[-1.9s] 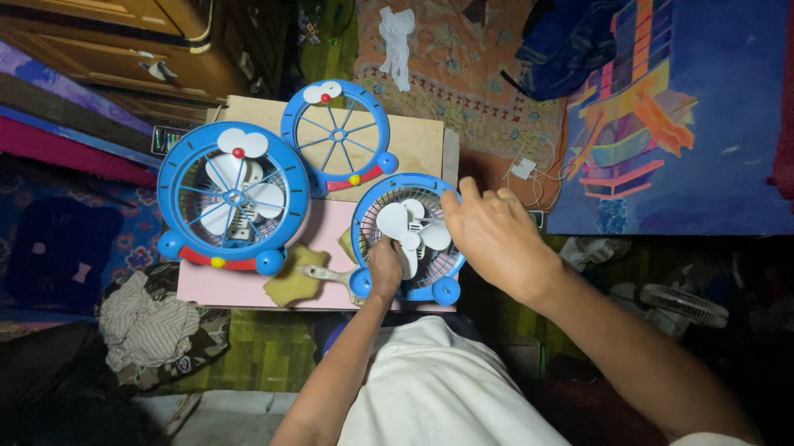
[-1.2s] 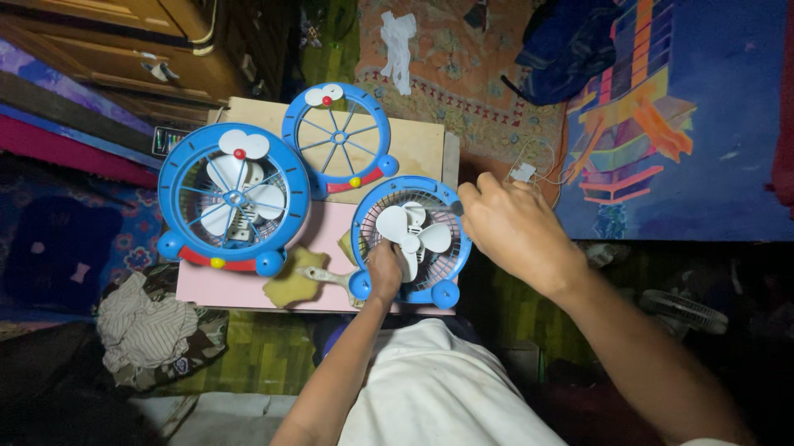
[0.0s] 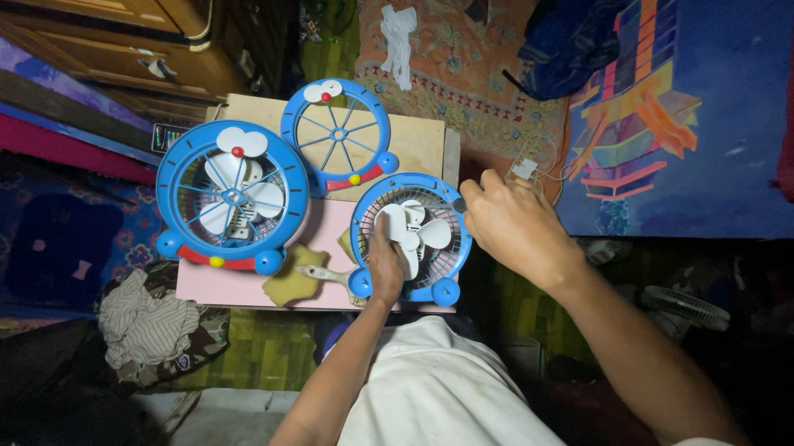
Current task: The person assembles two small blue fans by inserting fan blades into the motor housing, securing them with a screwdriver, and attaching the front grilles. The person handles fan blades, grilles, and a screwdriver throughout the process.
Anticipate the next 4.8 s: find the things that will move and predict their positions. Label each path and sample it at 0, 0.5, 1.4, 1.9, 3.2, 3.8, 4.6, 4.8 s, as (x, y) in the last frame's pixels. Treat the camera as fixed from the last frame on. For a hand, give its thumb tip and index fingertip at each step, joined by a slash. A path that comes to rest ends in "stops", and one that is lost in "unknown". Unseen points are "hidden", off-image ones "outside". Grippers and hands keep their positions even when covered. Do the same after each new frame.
right hand: (473, 212)/(481, 200) (455, 215)/(467, 203) (455, 221)/(463, 185) (462, 208)/(461, 187) (469, 207)/(459, 184) (455, 212)/(470, 201) (481, 208)/(480, 200) (478, 216)/(471, 202)

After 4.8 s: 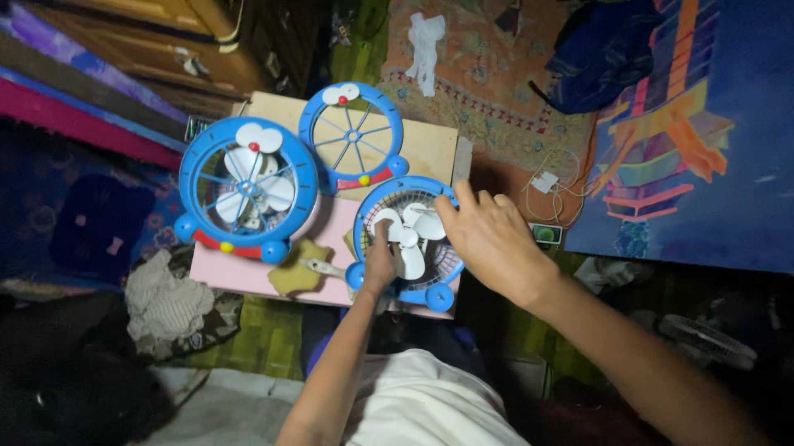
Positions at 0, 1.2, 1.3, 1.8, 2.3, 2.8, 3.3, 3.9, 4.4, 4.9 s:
long screwdriver with black and yellow handle: (434, 212) (409, 213) (417, 219) (424, 223) (415, 224) (420, 221) (449, 245) (435, 290) (410, 282) (377, 269)
left hand: (395, 243)/(390, 218) (393, 248)/(387, 222) (392, 248)/(387, 221) (392, 247)/(385, 221) (390, 247)/(382, 223) (389, 249)/(381, 223) (391, 249)/(383, 224) (387, 244)/(373, 211) (383, 250)/(365, 210) (383, 250)/(362, 209)
right hand: (462, 225)/(456, 211) (427, 231)/(428, 213) (419, 233)/(436, 221) (434, 239)/(445, 218) (442, 235)/(437, 216) (435, 227)/(442, 220) (453, 261)/(466, 242) (451, 316)/(464, 297) (418, 304)/(428, 292) (396, 296)/(394, 288)

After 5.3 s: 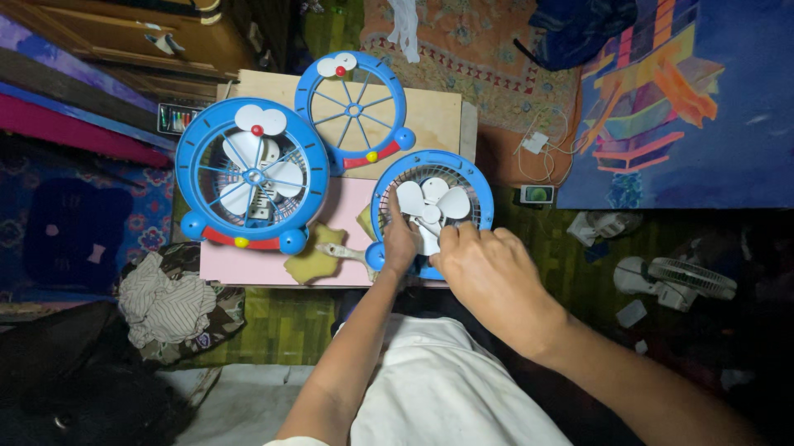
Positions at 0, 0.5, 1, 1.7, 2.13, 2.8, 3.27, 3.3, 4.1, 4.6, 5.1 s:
long screwdriver with black and yellow handle: (434, 234) (432, 228) (447, 233) (561, 207) (492, 183) (459, 183) (447, 185) (448, 185) (441, 188) (448, 191) (449, 186)
left hand: (411, 224)/(387, 187) (411, 222)/(386, 187) (412, 222)/(386, 188) (412, 223)/(384, 189) (412, 221)/(391, 200) (416, 222)/(410, 215) stops
right hand: (441, 261)/(456, 246) (449, 262)/(452, 231) (468, 252)/(473, 237) (597, 246)/(593, 221) (461, 235)/(463, 234) (442, 230)/(439, 231) (436, 230)/(437, 236) (436, 230)/(437, 236) (435, 235)/(443, 226) stops

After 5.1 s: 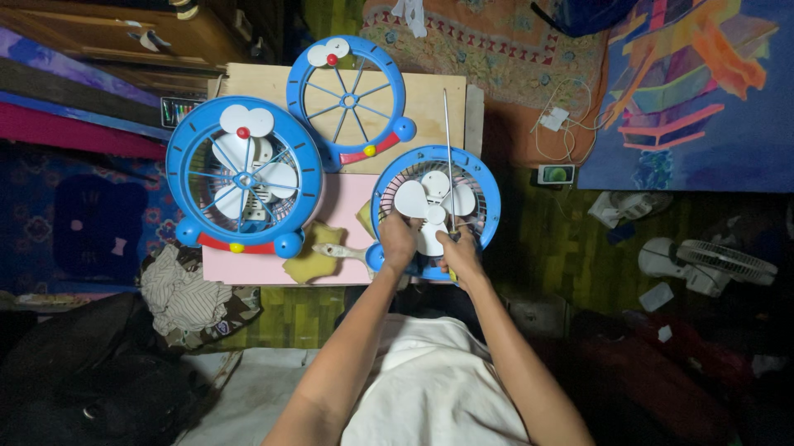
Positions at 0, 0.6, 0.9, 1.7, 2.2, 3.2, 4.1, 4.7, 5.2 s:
long screwdriver with black and yellow handle: (450, 181) (451, 182) (458, 184) (404, 184) (421, 178) (407, 186) (427, 179) (420, 179) (420, 178)
right hand: (438, 235)/(449, 218) (438, 235)/(446, 220) (439, 232)/(448, 218) (421, 231)/(429, 208) (428, 230)/(439, 209) (422, 233)/(432, 210) (432, 231)/(454, 214) (427, 235)/(438, 219) (429, 234)/(436, 215)

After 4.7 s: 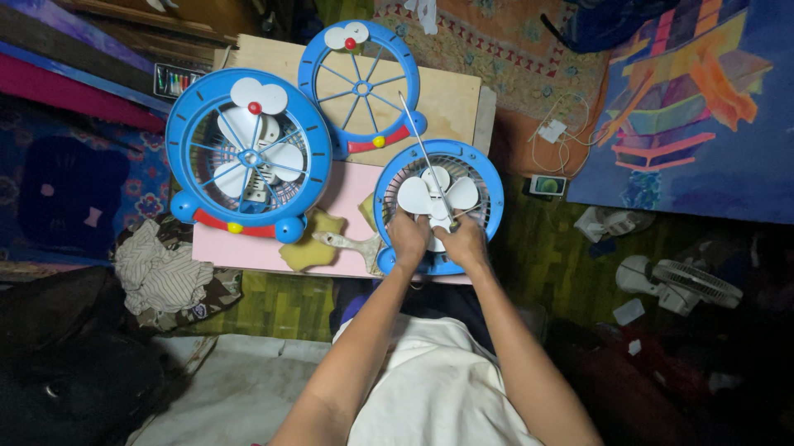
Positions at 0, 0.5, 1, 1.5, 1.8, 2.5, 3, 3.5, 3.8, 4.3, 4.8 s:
long screwdriver with black and yellow handle: (432, 171) (432, 169) (432, 171) (448, 176) (523, 234) (528, 267) (492, 254) (514, 257) (415, 173) (337, 172) (310, 176)
left hand: (424, 213)/(412, 206) (421, 214)/(413, 206) (421, 213)/(412, 204) (421, 215)/(416, 207) (413, 223)/(410, 215) (381, 224)/(371, 198) (384, 223)/(375, 196) (382, 223)/(370, 194) (403, 209)/(408, 197) (339, 176)/(356, 191) (314, 180)/(332, 194)
right hand: (434, 228)/(446, 213) (437, 227)/(444, 208) (438, 226)/(441, 211) (451, 229)/(465, 216) (548, 285)/(547, 252) (559, 298)/(544, 263) (522, 274)/(511, 260) (550, 276)/(561, 280) (514, 243)/(502, 222) (423, 112)/(440, 103) (415, 88)/(425, 87)

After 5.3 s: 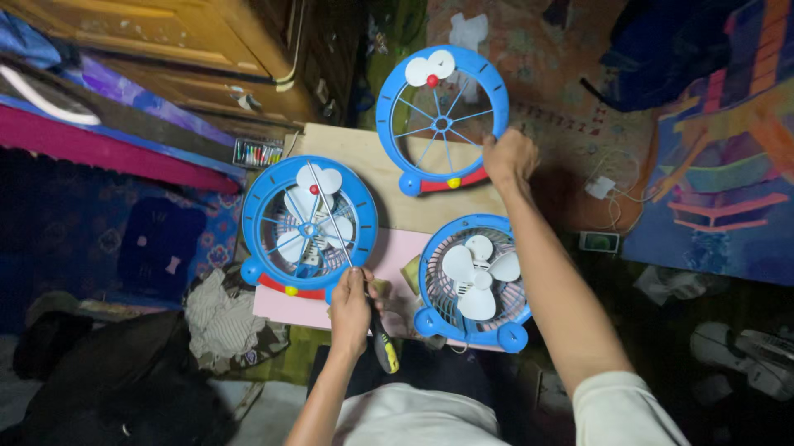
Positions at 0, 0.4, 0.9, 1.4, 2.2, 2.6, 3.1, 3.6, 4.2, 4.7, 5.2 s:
long screwdriver with black and yellow handle: (351, 265) (359, 265) (395, 272) (394, 269) (398, 261) (392, 255) (395, 254) (423, 269) (556, 416) (497, 405) (433, 425)
blue cartoon-face front grille: (442, 123) (514, 158) (478, 283) (467, 281) (469, 278) (465, 266) (465, 265) (453, 277) stops
small blue fan housing: (479, 280) (479, 280) (479, 280) (467, 280) (468, 278) (464, 268) (463, 267) (452, 281) stops
left hand: (355, 269)/(371, 280) (389, 273)/(384, 266) (418, 292)/(410, 265) (415, 287)/(402, 262) (416, 285)/(403, 259) (412, 273)/(398, 254) (412, 271)/(394, 250) (427, 252)/(439, 258) (399, 322)/(388, 292) (411, 321)/(407, 298) (408, 323)/(403, 299)
right hand: (490, 138)/(502, 143) (553, 199)/(562, 202) (516, 318)/(533, 312) (505, 310)/(521, 306) (518, 300)/(513, 293) (516, 284)/(511, 278) (515, 283)/(517, 273) (445, 361)/(458, 333) outside/(608, 434) (524, 429)/(520, 404) outside

